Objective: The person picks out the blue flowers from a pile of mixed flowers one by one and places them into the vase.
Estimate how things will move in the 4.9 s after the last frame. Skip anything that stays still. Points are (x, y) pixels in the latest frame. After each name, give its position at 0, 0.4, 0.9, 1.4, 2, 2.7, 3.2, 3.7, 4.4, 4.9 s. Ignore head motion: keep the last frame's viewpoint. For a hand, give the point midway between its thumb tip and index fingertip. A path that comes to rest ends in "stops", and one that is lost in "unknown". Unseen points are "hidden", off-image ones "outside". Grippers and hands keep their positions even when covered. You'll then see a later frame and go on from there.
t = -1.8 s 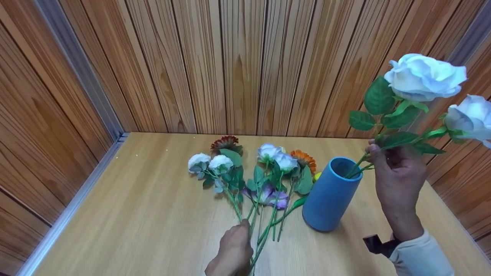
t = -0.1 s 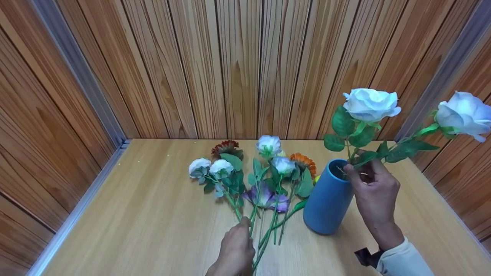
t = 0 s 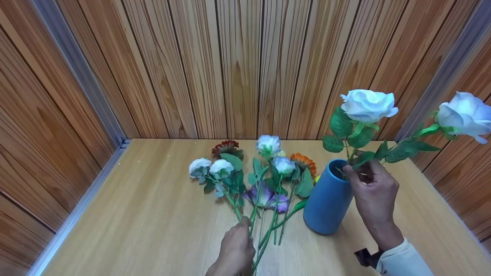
pale blue rose with broad leaves: (357, 131) (347, 136) (337, 140) (330, 144) (322, 155) (318, 152) stops
pale blue rose with narrow leaves: (261, 177) (260, 176) (259, 174) (258, 173) (257, 170) (257, 168) (256, 166) stops
right hand: (354, 162) (351, 166) (349, 165) (346, 167) (349, 171) (334, 185) (324, 189) (316, 191) (305, 189) (300, 187)

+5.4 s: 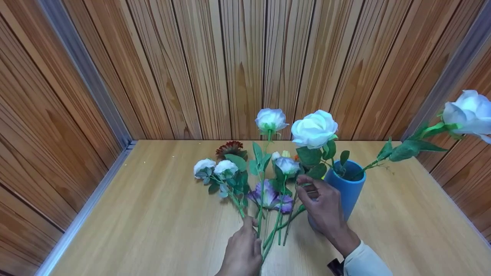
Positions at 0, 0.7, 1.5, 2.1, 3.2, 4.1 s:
pale blue rose with narrow leaves: (263, 166) (267, 168) (272, 170) (273, 170) (270, 169) (266, 171)
right hand: (302, 184) (295, 179) (289, 171) (284, 167) (276, 173) (272, 177)

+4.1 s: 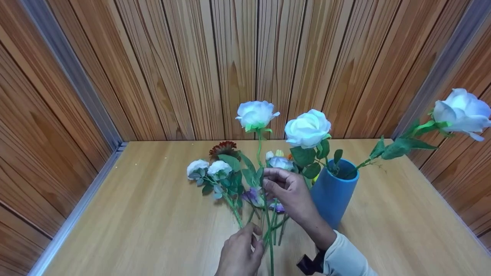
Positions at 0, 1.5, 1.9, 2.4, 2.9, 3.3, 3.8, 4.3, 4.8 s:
pale blue rose with narrow leaves: (260, 172) (293, 167) (307, 165) (330, 162) (345, 158) (367, 151) (400, 143) (428, 137) (439, 133)
left hand: (267, 239) (266, 241) (264, 241) (262, 247) (265, 255) (263, 260) (264, 262) stops
right hand: (266, 177) (299, 172) (314, 168) (339, 161) (356, 155) (380, 148) (416, 137) (445, 130) (455, 123)

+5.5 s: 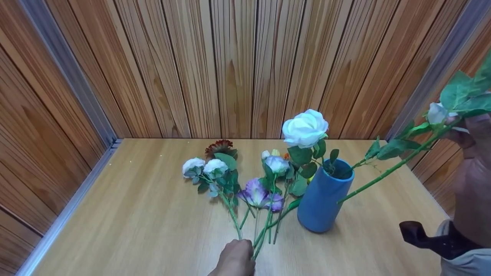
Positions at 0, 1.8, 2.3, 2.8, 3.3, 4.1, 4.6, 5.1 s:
pale blue rose with narrow leaves: (449, 126) hidden (440, 118) (436, 114) (424, 117) (394, 122) (381, 128) (370, 136)

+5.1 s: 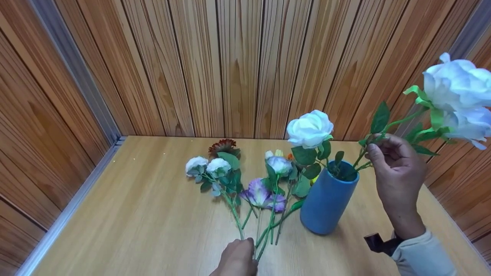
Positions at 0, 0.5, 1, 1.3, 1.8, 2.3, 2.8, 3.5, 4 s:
pale blue rose with narrow leaves: (376, 138) (371, 143) (370, 150) (371, 152) (373, 155) (378, 156) (386, 159) stops
right hand: (378, 141) (372, 149) (367, 156) (363, 159) (362, 162) (368, 165) (365, 172) (341, 185) (323, 192)

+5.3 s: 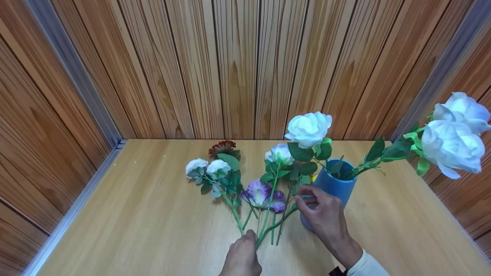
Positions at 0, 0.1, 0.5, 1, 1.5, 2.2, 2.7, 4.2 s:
left hand: (259, 258) (260, 257) (262, 256) (264, 257) (267, 259) (268, 260) (272, 261) (268, 249)
right hand: (300, 194) (298, 194) (291, 190) (286, 185) (286, 182) (283, 182) (283, 183) (282, 191)

